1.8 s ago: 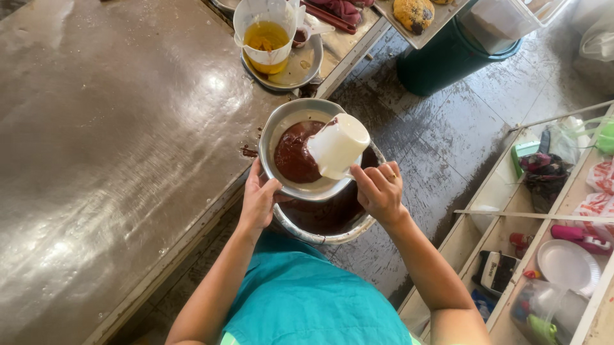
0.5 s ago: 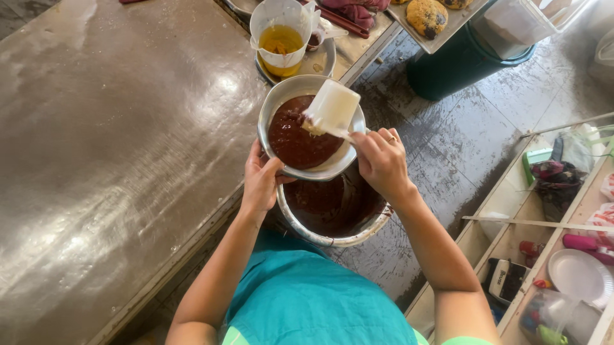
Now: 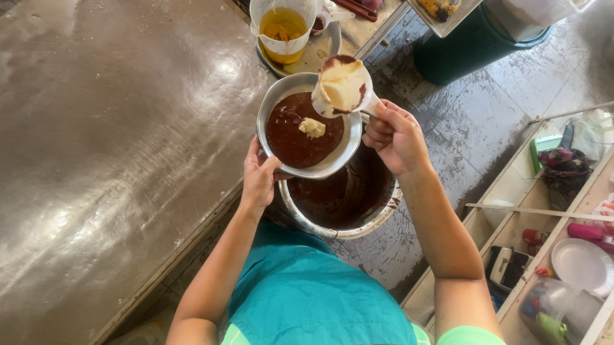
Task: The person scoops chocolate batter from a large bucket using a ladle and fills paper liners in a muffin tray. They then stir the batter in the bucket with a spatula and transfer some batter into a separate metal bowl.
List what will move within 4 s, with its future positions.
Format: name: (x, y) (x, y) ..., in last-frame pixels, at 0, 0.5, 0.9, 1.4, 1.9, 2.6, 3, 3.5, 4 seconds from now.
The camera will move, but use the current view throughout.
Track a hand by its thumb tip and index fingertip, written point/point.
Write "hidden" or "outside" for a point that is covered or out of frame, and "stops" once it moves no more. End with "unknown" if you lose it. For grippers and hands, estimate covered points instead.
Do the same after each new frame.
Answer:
large round metal cake pan: (308, 127) (258, 135) (204, 164) (197, 162) (194, 166) (203, 170) (220, 168) (281, 161) (293, 173)
white plastic measuring cup: (343, 86) (349, 135) (334, 173) (327, 165) (327, 173) (293, 198) (311, 183) (348, 149) (321, 142)
left hand: (279, 162)/(270, 128) (234, 178)/(220, 148) (185, 221)/(164, 188) (179, 222)/(158, 191) (180, 223)/(160, 191) (186, 226)/(168, 195) (202, 215)/(187, 187) (260, 190)/(250, 163) (271, 194)/(262, 162)
right hand: (380, 105)/(378, 112) (375, 149)/(368, 148) (326, 182)/(329, 178) (324, 183)/(325, 180) (320, 185)/(324, 182) (305, 195)/(300, 196) (334, 178)/(328, 182) (386, 151)/(381, 159) (344, 171)/(344, 170)

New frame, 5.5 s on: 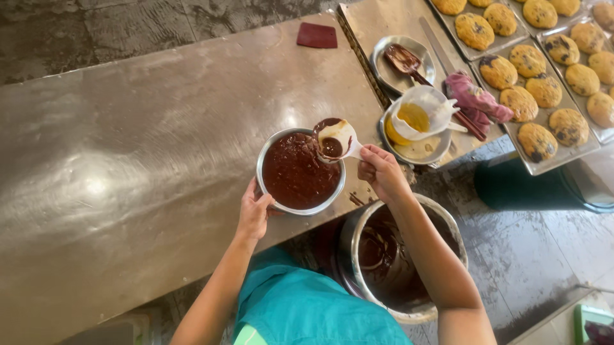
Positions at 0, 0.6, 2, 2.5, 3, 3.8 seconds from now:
large round metal cake pan: (300, 172) (271, 150) (155, 94) stops
white plastic measuring cup: (335, 139) (313, 104) (403, 143) (375, 220) (392, 227) (368, 249)
left hand: (272, 198)/(267, 171) (245, 180)/(240, 153) (211, 133)/(195, 111) (314, 203)/(322, 189) (337, 202)/(347, 195) (343, 203)/(353, 198)
right hand: (364, 148)/(360, 153) (346, 116)/(350, 130) (427, 169)/(424, 179) (372, 240)/(371, 241) (388, 252)/(388, 249) (359, 251)/(359, 251)

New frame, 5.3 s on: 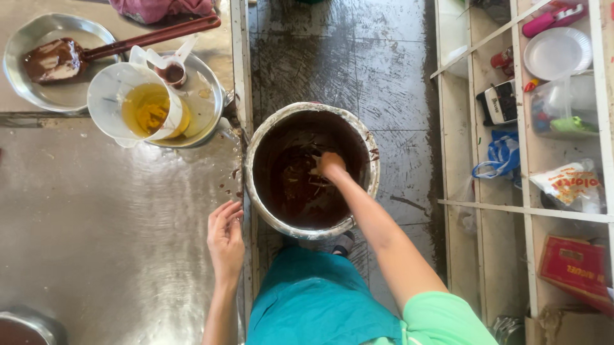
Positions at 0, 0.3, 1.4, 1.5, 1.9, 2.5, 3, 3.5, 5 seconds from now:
white plastic measuring cup: (318, 165) (314, 163) outside outside outside outside outside (504, 310) (308, 146)
small round metal cake pan: hidden hidden hidden hidden hidden hidden (489, 343) (409, 267) (142, 209)
large metal batter bucket: (312, 171) (312, 171) (312, 171) (312, 171) (312, 171) (312, 171) (312, 171) (312, 171) (295, 179)
left hand: (235, 220)/(239, 205) (242, 201)/(248, 188) outside outside outside outside (463, 333)/(460, 328) (378, 281)/(375, 268) (272, 230)/(246, 215)
right hand: (315, 170)/(319, 166) (339, 163)/(339, 168) outside outside outside outside outside (519, 337)/outside (293, 155)/(300, 145)

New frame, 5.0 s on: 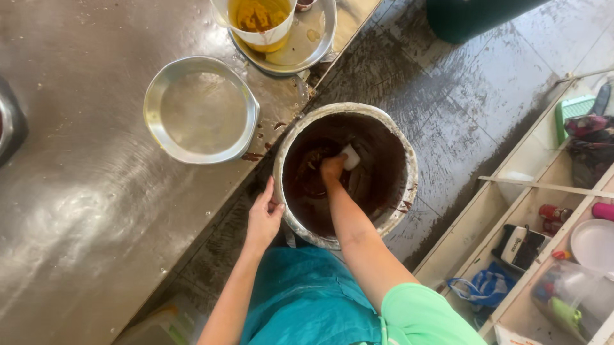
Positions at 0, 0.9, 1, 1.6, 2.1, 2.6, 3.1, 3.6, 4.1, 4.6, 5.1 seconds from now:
white plastic measuring cup: (349, 157) (307, 159) (308, 178) (312, 167) (318, 149) (310, 153) (313, 176) (316, 166) (316, 179) (346, 164) (341, 164)
large metal batter bucket: (345, 175) (347, 182) (344, 184) (354, 194) (358, 194) (358, 193) (357, 198) (360, 201) (361, 203) (361, 206) (358, 210)
left hand: (283, 206)/(271, 177) (282, 210)/(276, 177) (278, 210)/(273, 176) (284, 198)/(290, 162) (286, 194)/(289, 160) (285, 192)/(288, 159) (286, 194)/(294, 160) (290, 200)/(297, 165) (293, 200)/(303, 167) (295, 206)/(303, 172) (295, 209)/(304, 175)
right hand: (331, 156)/(342, 152) (302, 183)/(305, 170) (314, 192)/(309, 183) (323, 187)/(316, 176) (324, 174)/(318, 164) (317, 180)/(309, 169) (324, 192)/(317, 183) (322, 186)/(316, 173) (325, 196)/(320, 189) (346, 181)/(343, 177) (340, 179)/(337, 175)

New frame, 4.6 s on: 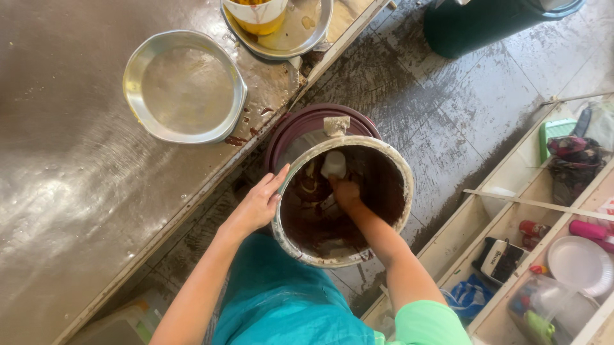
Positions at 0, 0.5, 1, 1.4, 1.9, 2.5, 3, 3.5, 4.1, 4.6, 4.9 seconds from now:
white plastic measuring cup: (333, 165) (328, 164) (335, 162) (333, 163) (340, 166) (307, 194) (308, 192) (306, 122) (195, 80) (206, 64) (198, 70)
large metal batter bucket: (342, 200) (340, 204) (341, 205) (340, 202) (343, 204) (354, 205) (341, 186) (344, 185) (344, 195) stops
left hand: (277, 197)/(288, 163) (278, 200)/(289, 166) (275, 199)/(287, 166) (276, 198)/(286, 165) (279, 200)/(290, 167) (294, 209)/(302, 175) (276, 187)/(278, 153) (286, 183)/(283, 154) (290, 190)/(289, 162) stops
right hand: (332, 181)/(329, 178) (326, 179)/(323, 175) (334, 184)/(334, 171) (334, 182)/(332, 172) (341, 189)/(340, 180) (308, 195)/(306, 191) (329, 197)/(323, 195) (340, 126)/(334, 130) (224, 110)/(216, 106) (216, 109)/(214, 109) (223, 114)/(222, 115)

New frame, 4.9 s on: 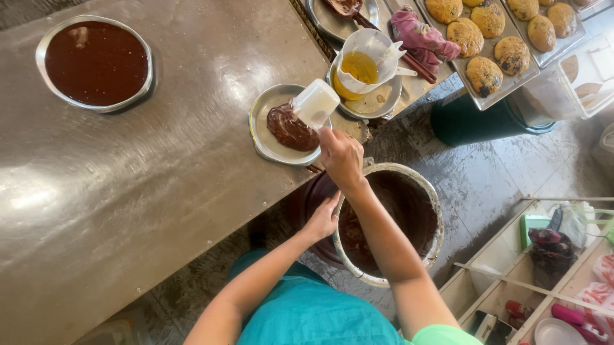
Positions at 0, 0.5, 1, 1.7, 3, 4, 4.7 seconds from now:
white plastic measuring cup: (316, 103) (305, 113) (308, 100) (359, 203) (325, 193) (323, 193) (321, 200)
left hand: (335, 216)/(339, 189) (334, 215)/(337, 189) (332, 212)/(334, 186) (330, 202)/(334, 179) (344, 185)/(363, 167) (345, 191)/(365, 173) (344, 194)/(365, 176)
right hand: (323, 139)/(324, 140) (316, 137)/(317, 137) (324, 115)/(323, 120) (362, 212)/(363, 204) (334, 212)/(328, 201) (333, 210)/(328, 203) (331, 212)/(326, 207)

